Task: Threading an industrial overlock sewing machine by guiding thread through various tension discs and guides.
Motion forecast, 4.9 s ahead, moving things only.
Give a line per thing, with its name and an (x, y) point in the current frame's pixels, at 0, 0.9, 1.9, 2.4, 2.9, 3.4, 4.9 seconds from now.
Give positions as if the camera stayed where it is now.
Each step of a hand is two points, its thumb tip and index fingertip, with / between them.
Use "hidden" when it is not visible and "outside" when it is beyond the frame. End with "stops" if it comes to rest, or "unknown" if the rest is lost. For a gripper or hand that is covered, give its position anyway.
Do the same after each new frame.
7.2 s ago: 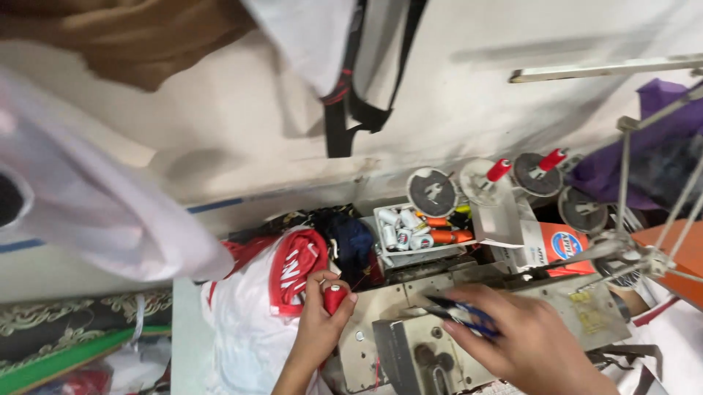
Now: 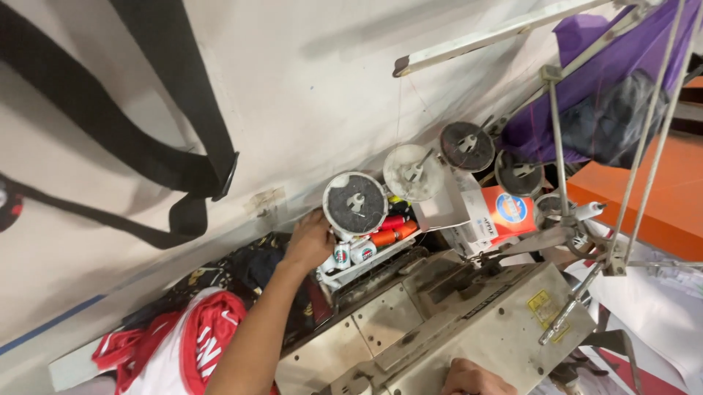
thick white thread spool: hidden (312, 282) (319, 301) stops
left hand: (327, 244)/(334, 222) (318, 290)/(310, 274) (306, 261)/(305, 257) (315, 247)/(314, 239) (298, 236)/(292, 231) (307, 241)/(326, 229) (319, 247)/(324, 233)

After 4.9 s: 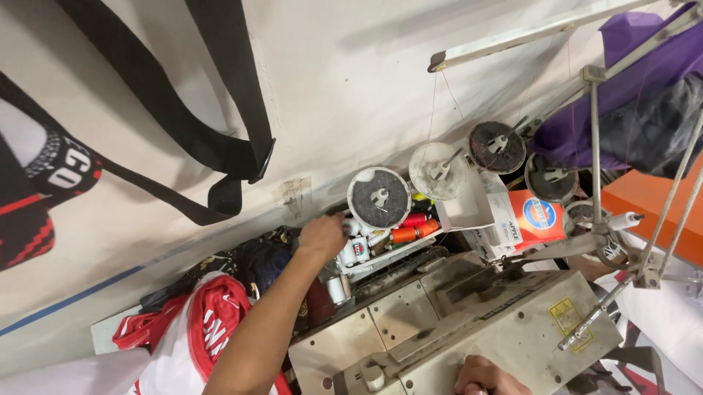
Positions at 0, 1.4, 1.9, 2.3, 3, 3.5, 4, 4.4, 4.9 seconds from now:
blue-handled thread snips: hidden hidden (488, 393) (454, 359) (418, 297) (444, 364) outside outside outside
slim white thread spool: hidden hidden (365, 268) (346, 297) (381, 323) (396, 371) outside outside outside
slim white thread spool: hidden hidden (333, 282) (312, 335) (278, 356) outside outside outside outside
left hand: (340, 239)/(345, 226) (368, 239)/(378, 234) (352, 262)/(359, 251) (331, 302)/(334, 291) (295, 348)/(296, 329) (270, 369)/(280, 356) outside outside outside
right hand: (461, 376)/(455, 390) (460, 371)/(452, 387) (471, 378)/(463, 388) (427, 362)/(435, 358) (399, 302)/(389, 321) (401, 383)/(398, 354) outside outside outside

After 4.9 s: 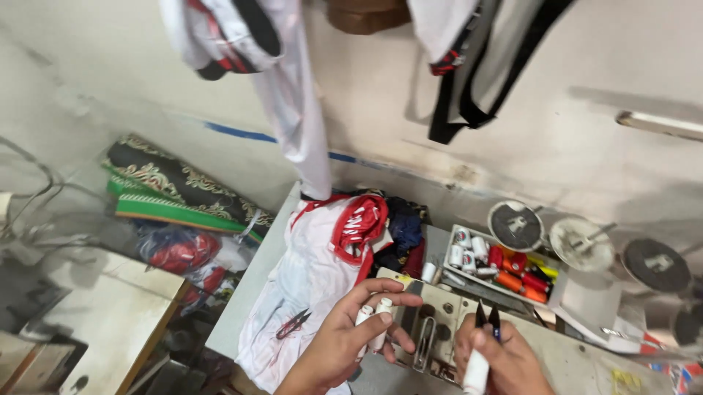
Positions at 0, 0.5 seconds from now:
blue-handled thread snips: (489, 323) (406, 329)
slim white thread spool: (477, 371) (390, 385)
slim white thread spool: (381, 323) (355, 344)
slim white thread spool: (362, 326) (334, 347)
left hand: (394, 317)/(401, 293) (359, 348)/(370, 293)
right hand: (471, 332)/(466, 350) (376, 344)/(371, 332)

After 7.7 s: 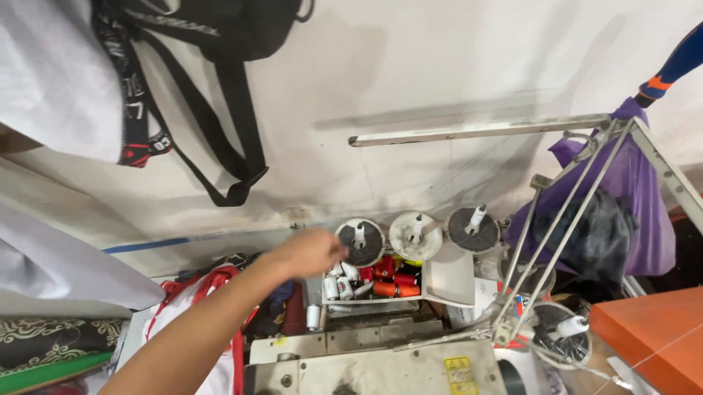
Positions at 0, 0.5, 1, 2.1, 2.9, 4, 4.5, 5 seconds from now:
thin thread strand: hidden (359, 222) (336, 233) (332, 233) (309, 291) (296, 278) (313, 333) (272, 337)
left hand: (343, 262)/(339, 264) (348, 215)/(361, 214) (330, 228)/(337, 237) (306, 235)/(311, 238) (298, 261)/(309, 261) (281, 232)/(291, 234) (270, 277)/(272, 248) (261, 317)/(254, 311)

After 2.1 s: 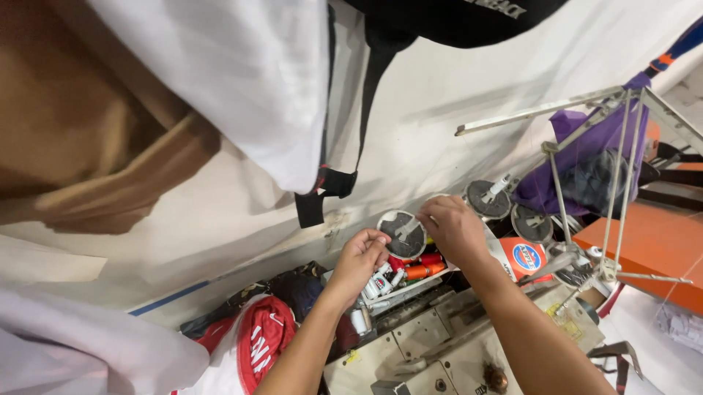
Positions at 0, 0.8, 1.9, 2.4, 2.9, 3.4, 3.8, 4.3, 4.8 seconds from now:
thin thread strand: (404, 229) (460, 289) (448, 281) (514, 326) (491, 344) (434, 309) (438, 302) (451, 319) (459, 328)
left hand: (382, 239)/(390, 240) (452, 262)/(465, 259) (431, 238)/(443, 237) (437, 287)/(412, 257) (476, 328)/(478, 324) (442, 323)/(439, 317) (435, 305)/(434, 302) (437, 313)/(439, 319) (454, 332)/(454, 325)
right hand: (420, 217)/(423, 219) (463, 296)/(459, 309) (467, 318)/(450, 312) (524, 345)/(517, 335) (502, 359)/(495, 350) (426, 288)/(419, 293) (441, 292)/(432, 295) (477, 331)/(460, 321) (473, 327)/(461, 318)

